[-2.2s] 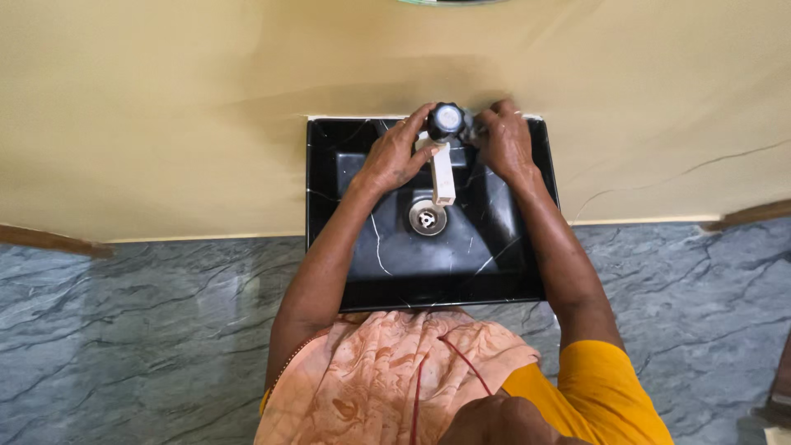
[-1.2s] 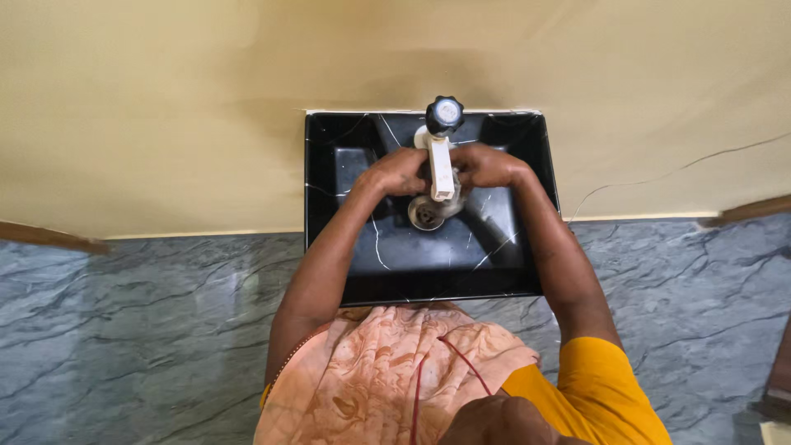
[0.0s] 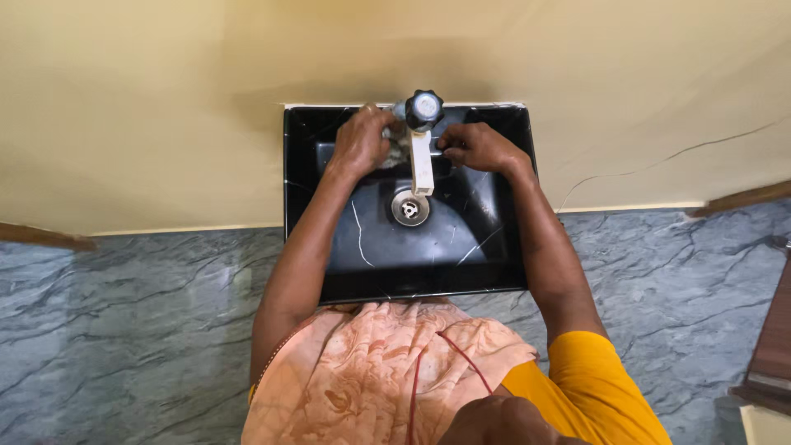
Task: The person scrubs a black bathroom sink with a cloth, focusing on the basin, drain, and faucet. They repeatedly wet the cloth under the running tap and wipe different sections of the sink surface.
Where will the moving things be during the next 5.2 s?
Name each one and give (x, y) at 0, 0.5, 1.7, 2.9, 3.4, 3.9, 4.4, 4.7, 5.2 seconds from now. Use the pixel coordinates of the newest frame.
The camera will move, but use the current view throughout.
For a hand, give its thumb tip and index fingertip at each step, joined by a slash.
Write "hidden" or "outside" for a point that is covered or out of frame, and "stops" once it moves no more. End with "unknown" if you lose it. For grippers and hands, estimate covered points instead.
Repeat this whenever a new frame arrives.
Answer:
grey cleaning cloth: (395, 141) (384, 126) (404, 108) (442, 134) (471, 144) (483, 157) (481, 156) (477, 190) (488, 178)
left hand: (384, 141)/(392, 126) (377, 131)/(385, 114) (395, 147)/(395, 132) (398, 156)/(397, 138) (400, 156)/(397, 137) (406, 155)/(403, 137) (407, 162)/(405, 148) (407, 163)/(405, 148) (404, 170)/(401, 161)
right hand: (447, 153)/(443, 144) (447, 155)/(444, 146) (443, 136)/(440, 125) (450, 148)/(450, 128) (478, 140)/(478, 120) (491, 142)/(500, 127) (481, 145)/(482, 138) (475, 182)/(475, 172) (495, 170)/(498, 162)

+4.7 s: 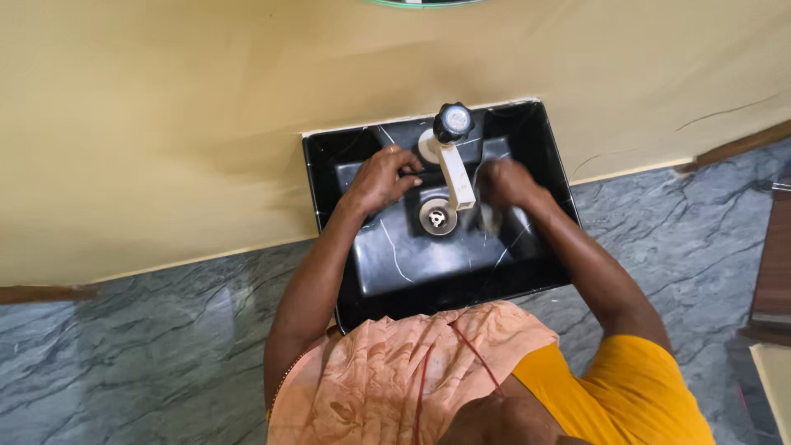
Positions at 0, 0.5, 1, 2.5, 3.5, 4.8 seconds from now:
grey cleaning cloth: (488, 200) (498, 187) (467, 254) (381, 207) (474, 232) (488, 196)
left hand: (417, 185)/(414, 170) (415, 191)/(411, 183) (435, 254)/(435, 224) (378, 185)/(373, 175) (455, 209)/(451, 210) (449, 233)/(445, 225)
right hand: (485, 193)/(484, 183) (505, 179)/(506, 171) (492, 236)/(451, 216) (475, 151)/(477, 145) (470, 223)/(465, 208) (487, 194)/(492, 180)

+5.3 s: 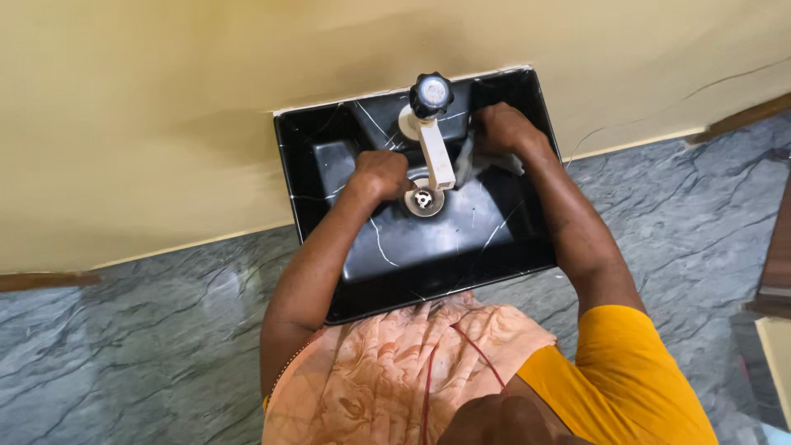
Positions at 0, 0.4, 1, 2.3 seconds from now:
grey cleaning cloth: (480, 159) (460, 210) (404, 82) (410, 239)
left hand: (411, 191)/(396, 181) (437, 212)/(432, 213) (396, 125)/(390, 105) (403, 184)/(407, 179)
right hand: (480, 143)/(477, 130) (467, 176)/(456, 174) (462, 149)/(451, 144) (412, 220)/(398, 200)

